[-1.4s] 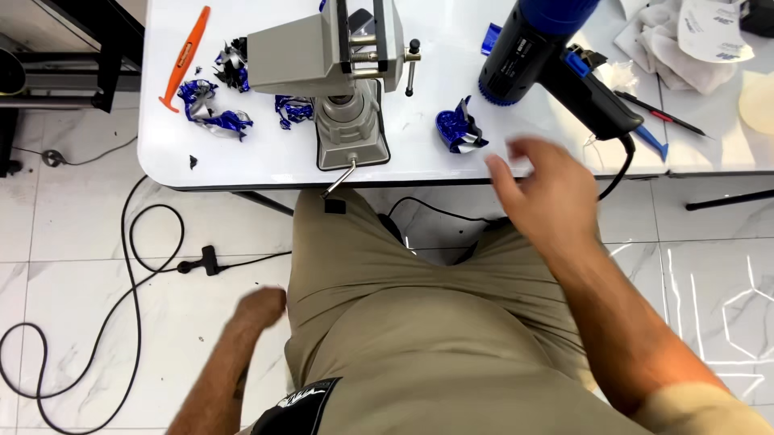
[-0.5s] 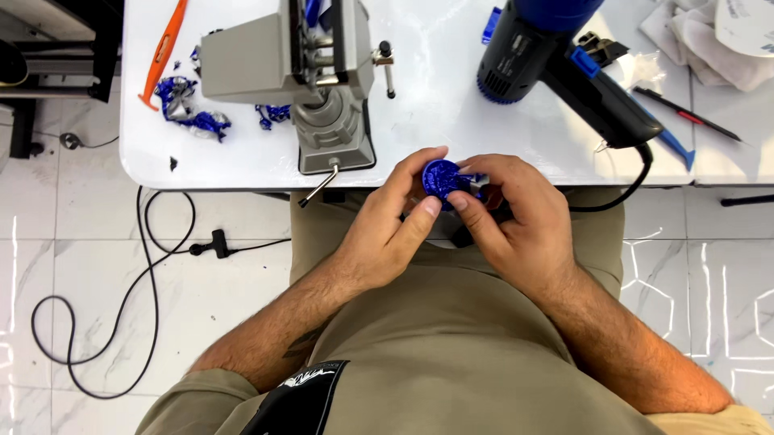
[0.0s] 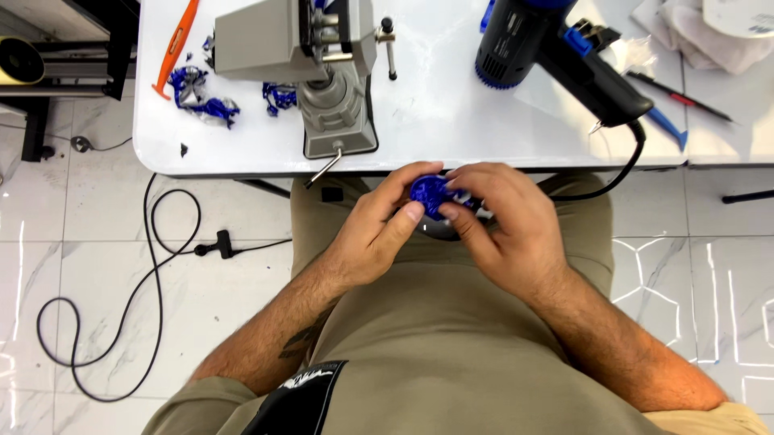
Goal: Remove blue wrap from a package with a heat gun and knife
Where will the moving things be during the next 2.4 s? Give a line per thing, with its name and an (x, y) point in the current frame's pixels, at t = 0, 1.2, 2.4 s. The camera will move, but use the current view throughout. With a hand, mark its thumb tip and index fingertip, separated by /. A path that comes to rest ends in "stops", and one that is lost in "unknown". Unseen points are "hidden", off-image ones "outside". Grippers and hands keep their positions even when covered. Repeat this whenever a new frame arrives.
oval part wrapped in shiny blue film: (434, 196) (432, 176) (467, 185)
left hand: (411, 203)/(432, 160) (414, 191)/(424, 158) (444, 195)/(448, 167)
right hand: (441, 203)/(449, 183) (560, 65)/(573, 28) (450, 205)/(474, 155)

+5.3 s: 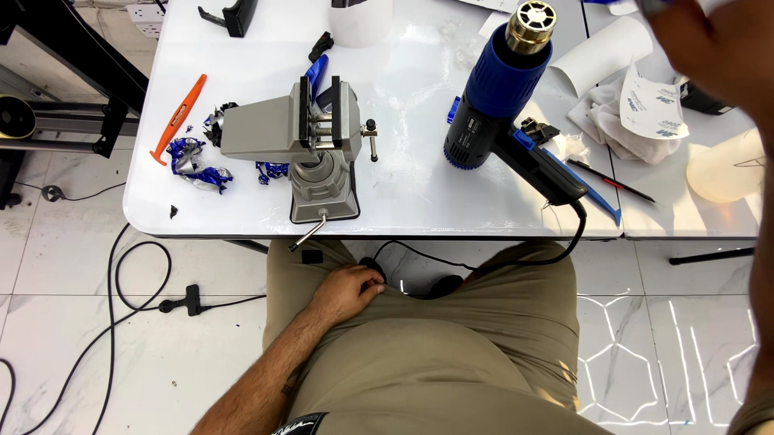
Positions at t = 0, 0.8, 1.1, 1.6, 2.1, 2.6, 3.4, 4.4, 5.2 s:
oval part wrapped in shiny blue film: hidden (474, 251) (470, 247) (458, 266) (430, 249) (429, 257) (437, 270) (438, 295) (442, 297)
long blue plastic squeegee tool: (583, 186) (583, 186) (583, 186) (583, 186) (587, 189) (580, 216) (690, 219) (547, 324) (546, 320)
left hand: (381, 287)/(382, 282) (455, 270)/(462, 265) (455, 268)/(460, 260) (458, 284)/(447, 235) (429, 274)/(423, 229) (432, 282)/(424, 239) (434, 293)/(432, 247) (439, 323)/(438, 267) (443, 326)/(443, 272)

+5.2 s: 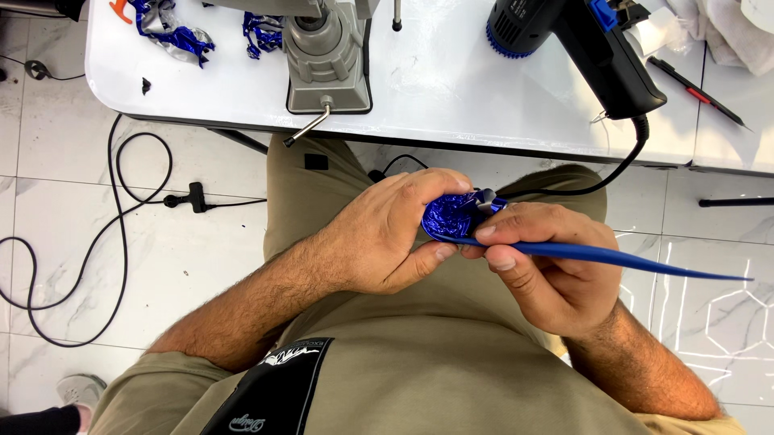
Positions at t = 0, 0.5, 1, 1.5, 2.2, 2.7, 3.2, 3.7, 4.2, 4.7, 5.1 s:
oval part wrapped in shiny blue film: (456, 215) (457, 225) (458, 223) (462, 221) stops
long blue plastic squeegee tool: (593, 255) (581, 260) (603, 265) (607, 287) (597, 298) (628, 293) (607, 324) (588, 318) (586, 314) (568, 302) (641, 334)
left hand: (453, 249)/(461, 185) (452, 254)/(463, 195) (450, 252)/(463, 192) (454, 251)/(465, 190) (458, 249)/(466, 195) (455, 253)/(466, 187) (458, 249)/(470, 197) (442, 231)/(474, 197) (439, 231)/(474, 198) (437, 224)/(471, 198) (462, 250)/(470, 182)
right hand: (495, 252)/(490, 238) (487, 259)/(481, 249) (494, 259)/(489, 245) (495, 265)/(490, 253) (486, 270)/(483, 258) (514, 283)/(503, 266) (517, 306)/(499, 281) (486, 288)/(477, 274) (482, 281)/(474, 271) (469, 276)/(462, 261) (550, 306)/(527, 283)

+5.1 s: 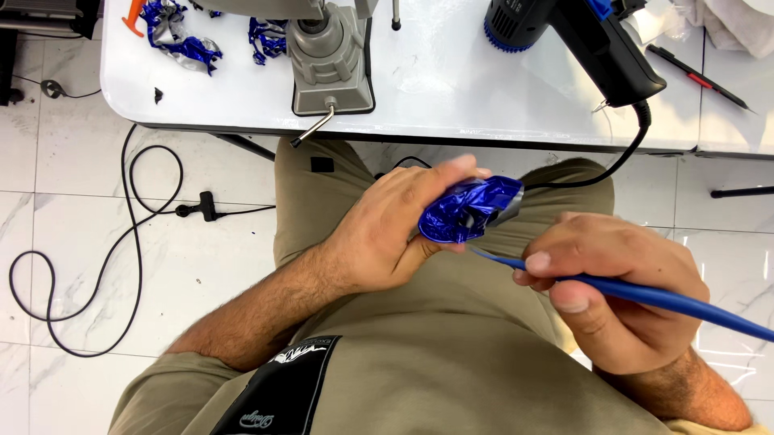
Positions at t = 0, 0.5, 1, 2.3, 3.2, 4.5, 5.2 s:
oval part wrapped in shiny blue film: (466, 210) (449, 225) (432, 234) (432, 246) (432, 241) stops
long blue plastic squeegee tool: (629, 291) (601, 311) (548, 292) (599, 287) (559, 307) (548, 295) (543, 324)
left hand: (463, 237)/(468, 169) (456, 266)/(453, 187) (456, 270)/(446, 190) (455, 291)/(445, 217) (443, 283)/(433, 209) (454, 276)/(428, 208) (454, 269)/(426, 206)
right hand: (550, 283)/(527, 263) (531, 306)/(514, 280) (489, 287)/(467, 271) (605, 299)/(549, 266) (475, 318)/(459, 284) (461, 309)/(454, 286) (453, 323)/(445, 289)

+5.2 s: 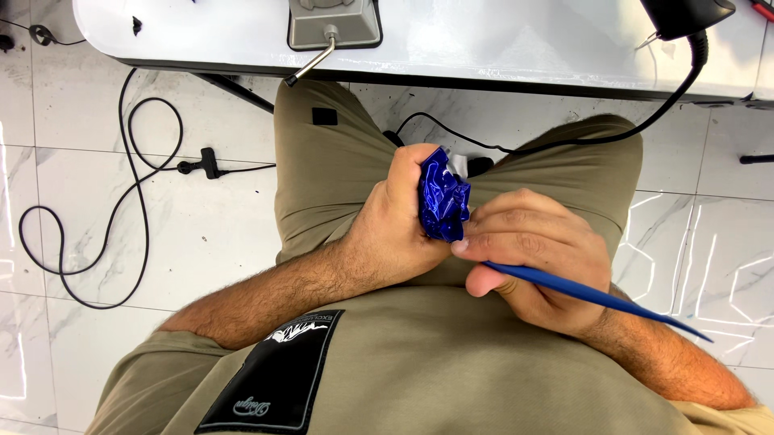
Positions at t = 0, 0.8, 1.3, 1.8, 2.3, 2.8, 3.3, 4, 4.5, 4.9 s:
oval part wrapped in shiny blue film: (443, 196) (443, 196) (446, 202) (451, 203) (456, 205) (459, 205) (454, 208) (459, 220) (452, 208) (442, 230)
long blue plastic squeegee tool: (574, 290) (610, 285) (594, 296) (596, 298) (590, 303) (563, 302) (632, 268) (588, 303) (636, 286) (624, 280)
left hand: (469, 228)/(441, 157) (472, 232)/(441, 162) (473, 231)/(442, 163) (472, 230)/(446, 164) (474, 232)/(448, 164) (458, 236)/(451, 170) (466, 234)/(447, 167) (471, 237)/(454, 179) (465, 254)/(456, 165) (467, 263)/(452, 199)
right hand: (469, 286)/(461, 249) (505, 279)/(484, 248) (491, 293)/(474, 258) (487, 293)/(471, 261) (487, 292)/(475, 263) (462, 285)/(459, 258) (543, 279)/(514, 250) (486, 294)/(479, 270) (536, 291)/(521, 256) (521, 289)/(505, 260)

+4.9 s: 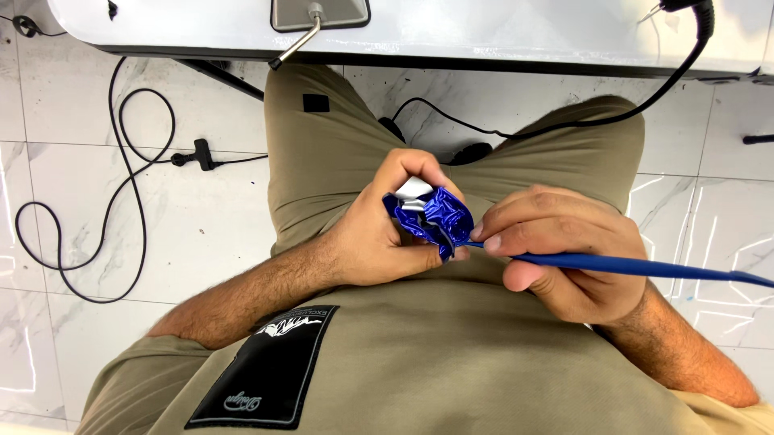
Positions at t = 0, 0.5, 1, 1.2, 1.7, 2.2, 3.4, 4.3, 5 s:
oval part wrapped in shiny blue film: (432, 217) (436, 222) (435, 226) (433, 226) (431, 217) (431, 217) (431, 204) (430, 198) (435, 180)
long blue plastic squeegee tool: (619, 266) (610, 269) (582, 275) (566, 264) (602, 247) (577, 259) (585, 246) (613, 256) (548, 175)
left hand: (458, 252)/(441, 185) (463, 259)/(463, 203) (463, 265)/(460, 205) (460, 265)/(457, 207) (466, 262)/(456, 201) (462, 257)/(454, 199) (470, 245)/(453, 191) (465, 240)/(449, 184) (432, 208)/(443, 148)
right hand: (511, 278)/(495, 247) (501, 278)/(487, 254) (480, 283)/(474, 261) (470, 282)/(466, 263) (499, 263)/(486, 242) (471, 270)/(469, 253) (481, 254)/(477, 232) (519, 243)/(502, 230) (453, 213)/(504, 198)

